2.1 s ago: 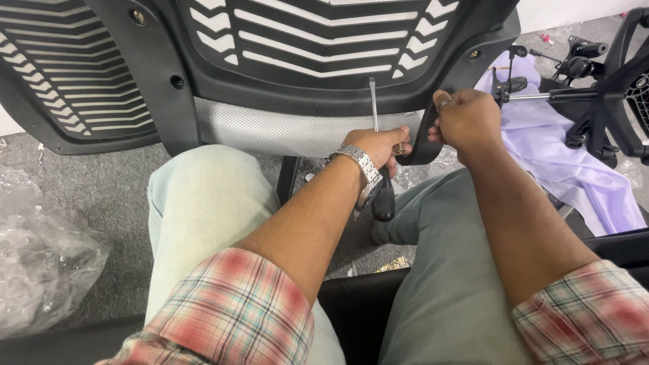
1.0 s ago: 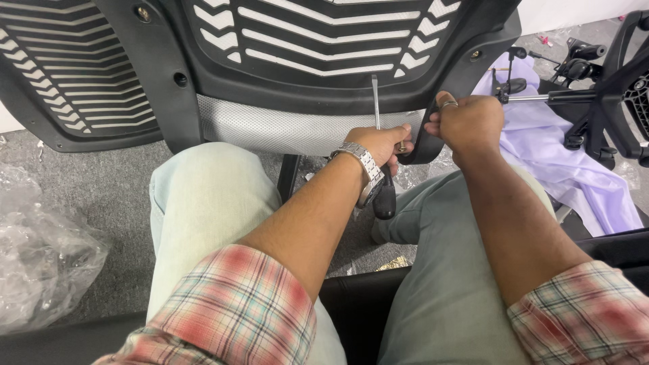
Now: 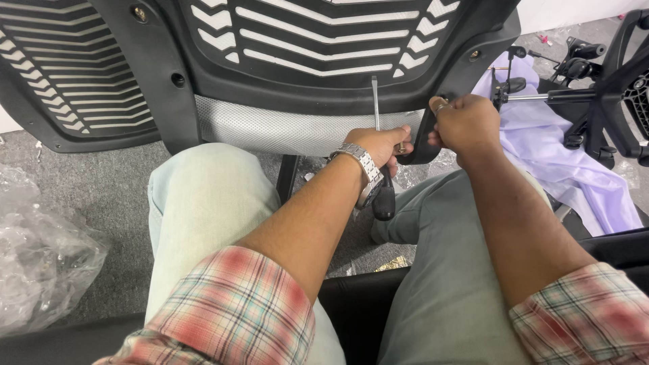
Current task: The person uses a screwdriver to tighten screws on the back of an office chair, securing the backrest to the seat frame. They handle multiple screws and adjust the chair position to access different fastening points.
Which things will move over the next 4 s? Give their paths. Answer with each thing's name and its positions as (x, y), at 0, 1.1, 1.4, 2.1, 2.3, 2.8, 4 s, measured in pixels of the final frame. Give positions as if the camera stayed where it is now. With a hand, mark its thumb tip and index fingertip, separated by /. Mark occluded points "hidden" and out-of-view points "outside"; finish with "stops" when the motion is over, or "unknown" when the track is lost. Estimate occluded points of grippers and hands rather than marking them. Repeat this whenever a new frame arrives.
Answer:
right hand: (434, 98)/(440, 117) (441, 92)/(437, 119) (443, 91)/(441, 119) (441, 97)/(437, 118) (441, 94)/(436, 115) (440, 98)/(433, 120) (448, 95)/(440, 113)

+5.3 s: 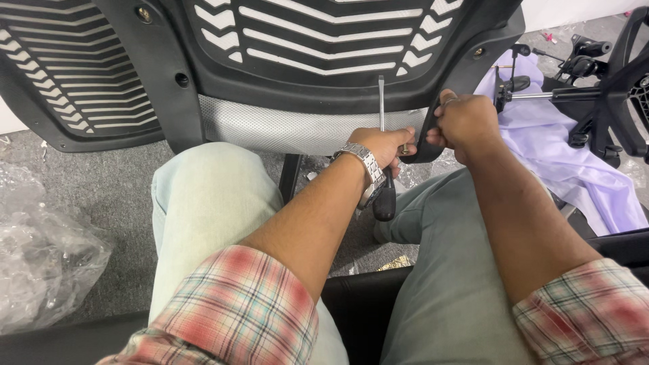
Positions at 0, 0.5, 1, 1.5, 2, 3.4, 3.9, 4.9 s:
black-handled screwdriver: (383, 151) (384, 151) (383, 150) (391, 148) (419, 171) (469, 162) (468, 161) (463, 163)
brass screw: hidden hidden (445, 94) (435, 101) (435, 101) (438, 105) (435, 104) (424, 107)
brass screw: (404, 149) (404, 148) (403, 148) (411, 133) (392, 122) hidden hidden hidden
left hand: (414, 131)/(413, 141) (414, 129)/(415, 141) (414, 129)/(415, 141) (415, 108)/(420, 121) (388, 99)/(397, 110) (449, 124)/(458, 138) (451, 122)/(459, 137) (445, 122)/(447, 138)
right hand: (444, 92)/(438, 114) (445, 92)/(440, 113) (452, 95)/(454, 95) (425, 142)/(402, 157) (440, 176)/(423, 189) (481, 180)/(472, 177) (500, 169)/(476, 175) (492, 167)/(482, 177)

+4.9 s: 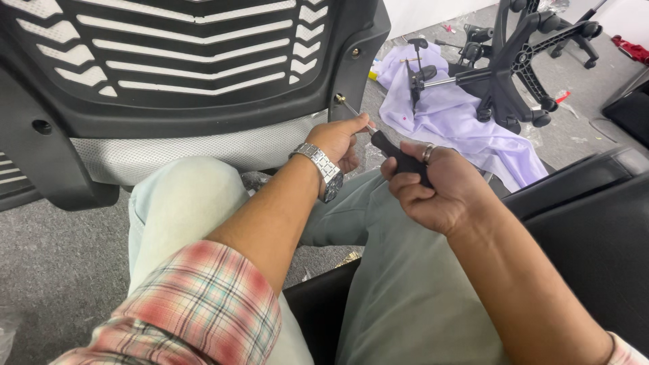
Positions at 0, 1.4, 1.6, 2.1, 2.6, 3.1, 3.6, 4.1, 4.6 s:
black-handled screwdriver: (384, 145) (379, 139) (379, 139) (376, 138) (372, 130) (380, 123) (368, 128) (373, 131) (368, 136)
brass screw: (340, 98) (335, 94) (337, 93) (331, 90) (332, 86) (334, 80) (333, 86) (328, 82) (332, 87)
left hand: (366, 113)/(372, 128) (364, 111)/(367, 125) (367, 110)/(369, 125) (362, 109)/(364, 122) (360, 106)/(358, 126) (358, 105)/(364, 115) (350, 112)/(355, 122) (356, 109)/(362, 121) (356, 115)/(360, 128)
right hand: (408, 145)/(401, 155) (383, 150)/(390, 138) (391, 146)/(385, 145) (389, 144)/(382, 143) (383, 139)/(378, 139) (396, 121)/(388, 131) (370, 138)/(369, 135) (390, 127)/(385, 143) (374, 145)/(370, 140)

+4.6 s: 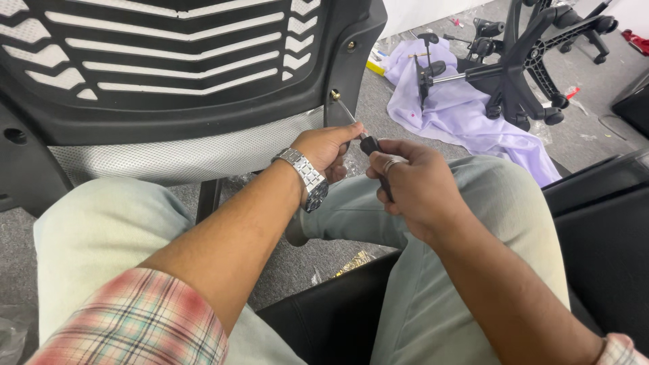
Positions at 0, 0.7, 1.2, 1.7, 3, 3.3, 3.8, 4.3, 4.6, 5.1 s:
brass screw: (335, 95) (334, 96) (338, 95) (340, 97) (346, 94) (348, 96) (346, 95) (342, 96) stops
left hand: (359, 123)/(362, 136) (360, 125)/(365, 137) (363, 121)/(367, 134) (364, 126)/(366, 140) (370, 120)/(373, 134) (371, 127)/(370, 141) (371, 126)/(368, 139) (369, 124)/(371, 139) stops
right hand: (377, 157)/(372, 150) (368, 166)/(380, 144) (393, 152)/(379, 161) (367, 171)/(381, 151) (405, 156)/(374, 151) (387, 169)/(379, 164) (390, 168)/(381, 162) (393, 165)/(385, 156) (378, 164)/(379, 154) (398, 152)/(375, 153)

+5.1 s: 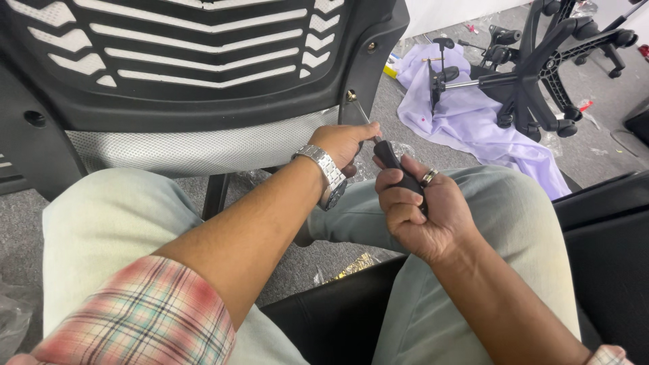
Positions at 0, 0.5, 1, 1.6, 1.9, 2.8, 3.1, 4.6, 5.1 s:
right hand: (408, 158)/(385, 158) (382, 177)/(394, 162) (407, 157)/(387, 158) (383, 175)/(390, 161) (404, 160)/(392, 174) (394, 174)/(391, 169) (409, 161)/(392, 166) (407, 161)/(388, 161) (391, 169)/(390, 159)

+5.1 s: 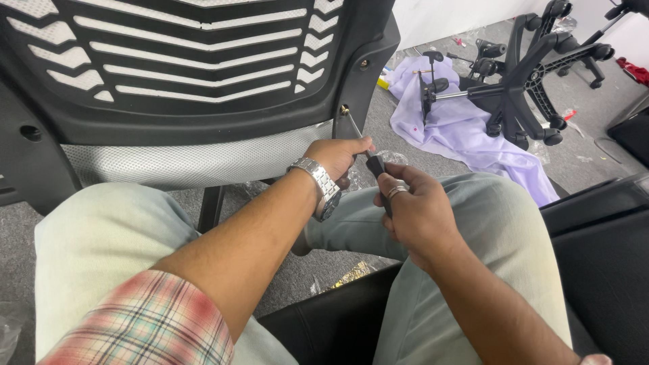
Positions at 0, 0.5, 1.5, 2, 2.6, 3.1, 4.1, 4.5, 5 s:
black-handled screwdriver: (375, 165) (380, 163) (378, 168) (373, 175) (374, 187) (368, 191) stops
brass screw: (345, 111) (342, 108) (348, 107) (349, 113) (347, 123) (343, 129) (339, 132) stops
left hand: (370, 136)/(373, 150) (369, 135)/(368, 149) (372, 141)/(369, 153) (372, 149)/(368, 159) (372, 154)/(369, 169) (365, 164)/(361, 178) (357, 162)/(356, 177) stops
right hand: (383, 178)/(382, 169) (404, 168)/(378, 167) (395, 173)/(374, 173) (371, 194)/(383, 174) (390, 191)/(381, 200) (366, 215)/(379, 189) (360, 223)/(377, 195) (364, 215)/(365, 197) (386, 203)/(371, 212)

